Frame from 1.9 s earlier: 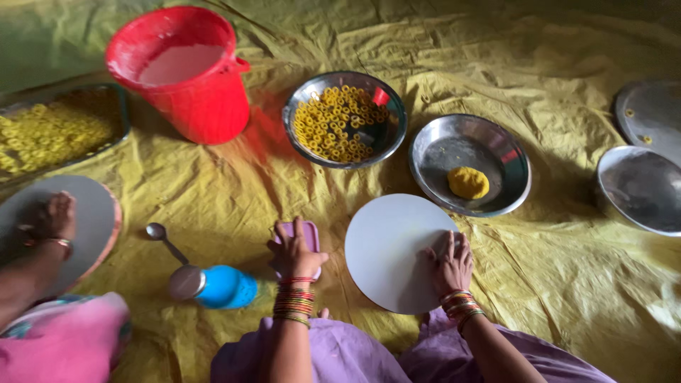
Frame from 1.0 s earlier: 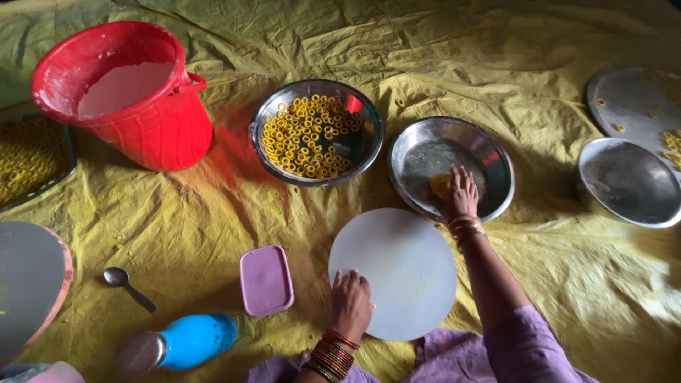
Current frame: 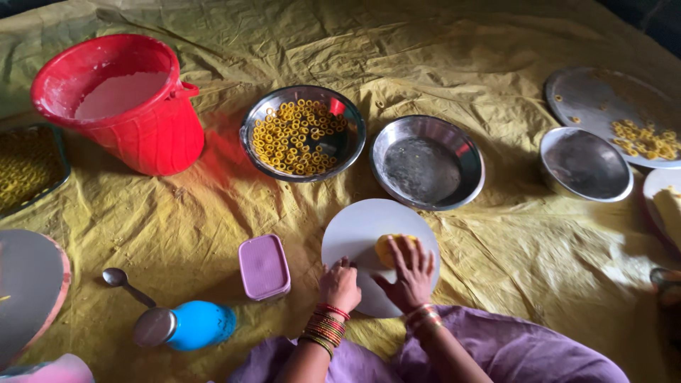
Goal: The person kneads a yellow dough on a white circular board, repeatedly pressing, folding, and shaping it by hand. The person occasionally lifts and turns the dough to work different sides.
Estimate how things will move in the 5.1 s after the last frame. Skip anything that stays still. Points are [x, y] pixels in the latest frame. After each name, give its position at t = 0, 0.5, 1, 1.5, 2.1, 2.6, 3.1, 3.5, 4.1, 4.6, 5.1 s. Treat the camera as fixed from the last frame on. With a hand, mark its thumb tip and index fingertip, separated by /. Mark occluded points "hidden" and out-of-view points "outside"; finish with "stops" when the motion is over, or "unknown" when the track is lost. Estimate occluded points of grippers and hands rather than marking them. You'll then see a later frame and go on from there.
yellow dough lump: [396, 250] [392, 238] [387, 227] [385, 225] [388, 244] [400, 271] [404, 275] [403, 266] [484, 252] [406, 259] [434, 265]
left hand: [352, 285]/[352, 269] [358, 284]/[353, 275] [351, 288]/[350, 272] [349, 286]/[349, 266] [348, 283]/[350, 279] [351, 297]/[354, 263] [348, 287]/[351, 261] [348, 282]/[344, 257] [346, 280]/[351, 265] [351, 287]/[349, 268] [350, 280]/[352, 263]
right hand: [381, 267]/[390, 233] [372, 245]/[389, 228] [372, 221]/[389, 222] [370, 211]/[390, 217] [371, 250]/[388, 231] [377, 297]/[393, 265] [369, 256]/[378, 241] [370, 259]/[381, 254] [539, 235]/[498, 240] [407, 244]/[402, 248] [452, 239]/[439, 230]

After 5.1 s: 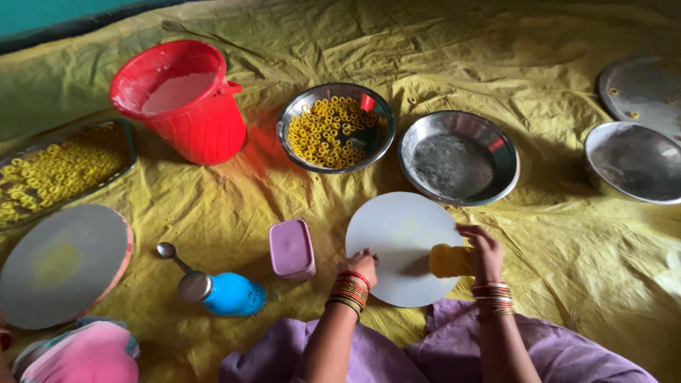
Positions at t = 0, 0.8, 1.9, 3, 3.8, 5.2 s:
yellow dough lump: [452, 261] [428, 266] [560, 245] [439, 237] [422, 260] [405, 242]
left hand: [369, 272]/[374, 256] [366, 276]/[373, 255] [369, 270]/[371, 255] [373, 293]/[371, 258] [370, 267]/[375, 253] [374, 266]/[373, 261]
right hand: [473, 235]/[460, 225] [395, 271]/[415, 252] [612, 266]/[602, 248] [414, 231]/[428, 220] [409, 262]/[417, 242] [400, 248]/[410, 225]

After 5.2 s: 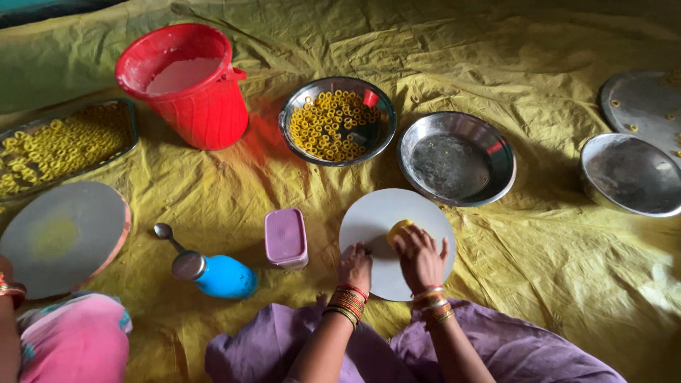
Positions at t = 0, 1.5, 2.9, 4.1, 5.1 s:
yellow dough lump: [402, 235] [410, 236] [414, 273] [410, 255] [395, 254]
left hand: [369, 258]/[369, 253] [372, 256]/[367, 241] [387, 296]/[376, 248] [387, 248]/[395, 241] [378, 246]/[384, 222]
right hand: [397, 240]/[408, 219] [385, 244]/[391, 231] [423, 287]/[429, 248] [435, 250]/[421, 246] [427, 259]/[414, 246]

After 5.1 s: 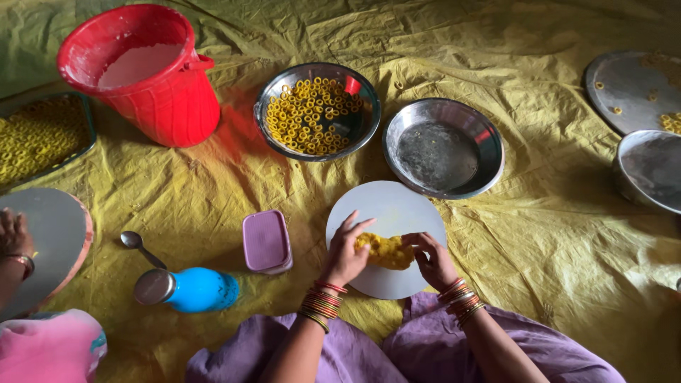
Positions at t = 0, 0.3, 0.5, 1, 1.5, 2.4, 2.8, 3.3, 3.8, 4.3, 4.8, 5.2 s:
yellow dough lump: [385, 251] [395, 254] [395, 251] [410, 236] [408, 215] [384, 201] [352, 250] [384, 190] [416, 212] [361, 235] [385, 209] [389, 214]
left hand: [367, 243]/[372, 218] [385, 263]/[388, 228] [382, 257]/[387, 239] [393, 252]/[404, 236] [364, 277]/[348, 219] [370, 295]/[345, 227] [371, 295]/[344, 227] [372, 293]/[346, 221] stops
right hand: [418, 253]/[404, 241] [412, 256]/[399, 235] [405, 252]/[399, 234] [424, 237]/[418, 226] [367, 246]/[385, 211] [362, 208]/[383, 203] [380, 260]/[397, 235] [391, 197]/[397, 211] [457, 198]/[442, 207] [399, 236]/[411, 222] [373, 197]/[386, 201] [370, 200]/[382, 200]

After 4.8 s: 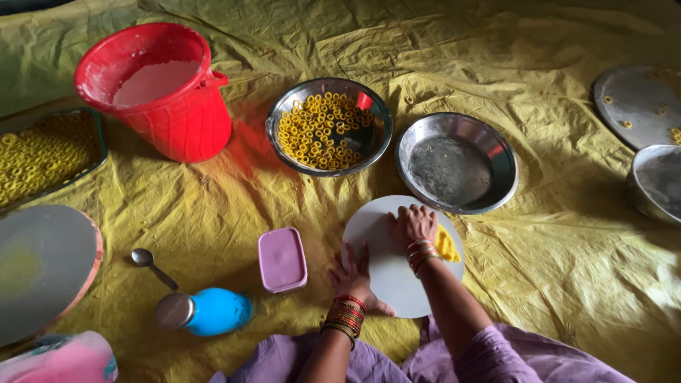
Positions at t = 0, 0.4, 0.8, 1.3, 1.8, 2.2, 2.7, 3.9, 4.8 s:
yellow dough lump: [436, 240] [446, 247] [486, 330] [508, 356] outside outside outside [480, 277] [454, 244]
white circular board: [403, 256] [403, 256] [403, 256] [403, 256] [403, 256] [405, 253] [436, 252] [428, 248] [428, 248]
left hand: [391, 317]/[362, 240] [392, 315]/[363, 240] [374, 296]/[365, 246] [379, 288]/[382, 258] [398, 295]/[362, 260] [379, 289]/[349, 262] [418, 304]/[386, 260] [416, 371]/[413, 352] [397, 308]/[394, 306]
right hand: [388, 215]/[401, 218] [386, 217]/[398, 218] [384, 269]/[397, 255] [394, 283]/[396, 262] [481, 264]/[486, 252] [468, 255]/[462, 265] [516, 258]/[501, 264] [446, 281]/[476, 243] [465, 256]/[516, 248]

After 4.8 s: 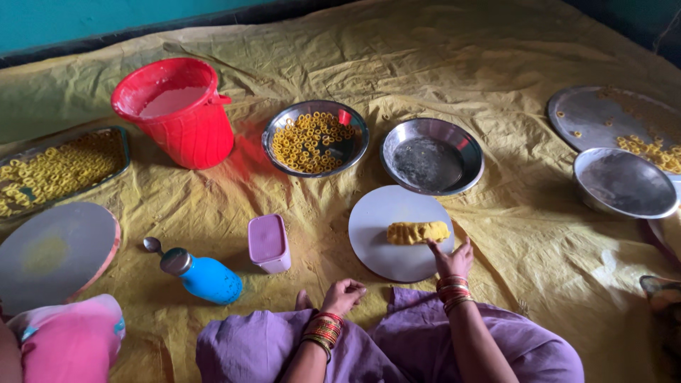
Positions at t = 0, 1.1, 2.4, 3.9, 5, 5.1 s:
yellow dough lump: [417, 232] [404, 245] [403, 240] [397, 247] [411, 241] [413, 241]
left hand: [366, 288]/[365, 288] [367, 292]/[363, 292] [365, 293]/[362, 271] [373, 290]/[370, 277] [372, 275]/[366, 266] [370, 279]/[366, 275]
right hand: [425, 242]/[471, 234] [419, 241]/[440, 230] [370, 240]/[387, 208] [394, 265]/[409, 245] [371, 215]/[394, 208] [376, 214]/[390, 211]

